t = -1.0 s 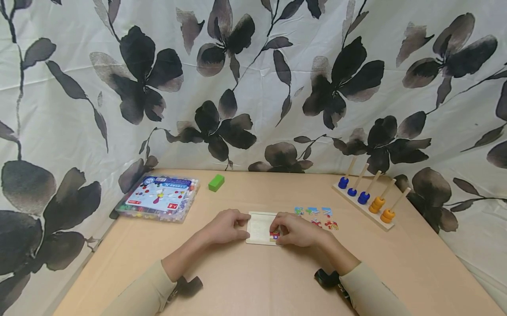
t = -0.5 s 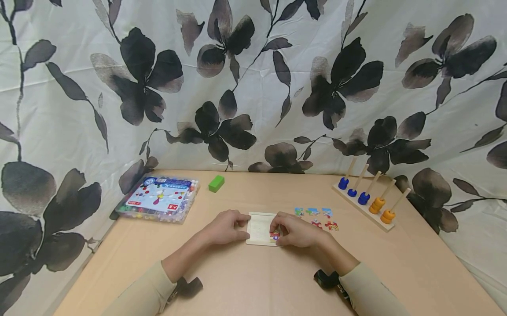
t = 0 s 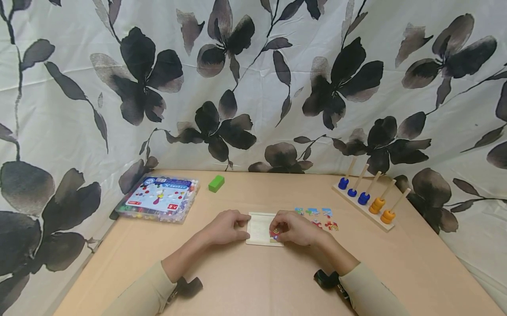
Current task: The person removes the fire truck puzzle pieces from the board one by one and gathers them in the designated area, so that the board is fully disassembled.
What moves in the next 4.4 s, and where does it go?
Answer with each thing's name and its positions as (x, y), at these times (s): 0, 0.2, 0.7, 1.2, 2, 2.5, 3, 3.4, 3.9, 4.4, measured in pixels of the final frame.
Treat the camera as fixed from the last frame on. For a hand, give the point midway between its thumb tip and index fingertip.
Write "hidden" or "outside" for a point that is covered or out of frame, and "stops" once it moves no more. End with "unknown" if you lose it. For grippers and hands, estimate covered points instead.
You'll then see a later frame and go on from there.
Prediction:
colorful fire truck puzzle piece: (275, 236) (275, 236) (277, 236) (289, 229) (319, 228) (331, 234) (337, 240) stops
right hand: (271, 238) (271, 237) (275, 234) (287, 228) (320, 227) (330, 231) (335, 236) stops

